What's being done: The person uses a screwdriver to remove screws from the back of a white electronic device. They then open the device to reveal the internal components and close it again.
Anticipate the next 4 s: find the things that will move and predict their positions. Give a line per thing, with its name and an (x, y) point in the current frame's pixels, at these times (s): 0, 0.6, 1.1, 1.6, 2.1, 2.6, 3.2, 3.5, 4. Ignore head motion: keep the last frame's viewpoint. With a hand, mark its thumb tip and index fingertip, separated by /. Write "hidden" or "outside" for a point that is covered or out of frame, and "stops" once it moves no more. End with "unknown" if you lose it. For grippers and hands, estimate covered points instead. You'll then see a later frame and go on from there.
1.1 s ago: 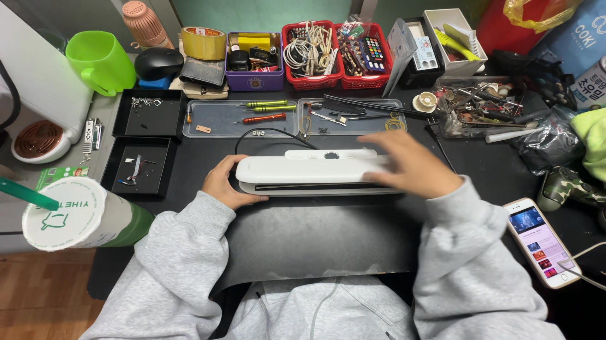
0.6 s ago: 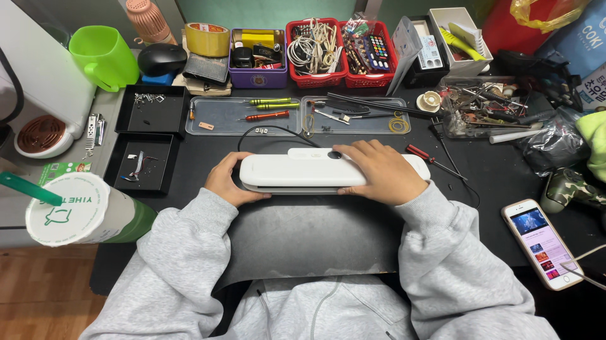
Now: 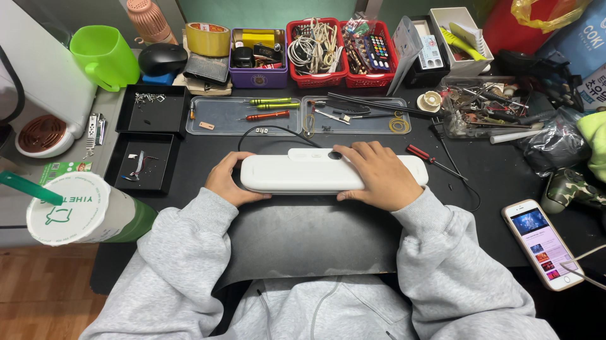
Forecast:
right hand: (335, 200)/(336, 147) (341, 202)/(342, 148) (342, 201)/(343, 150) (344, 199)/(344, 151) (345, 197)/(343, 151) (343, 196)/(343, 150) (346, 197)/(341, 152) (345, 194)/(341, 155) (347, 191)/(345, 156)

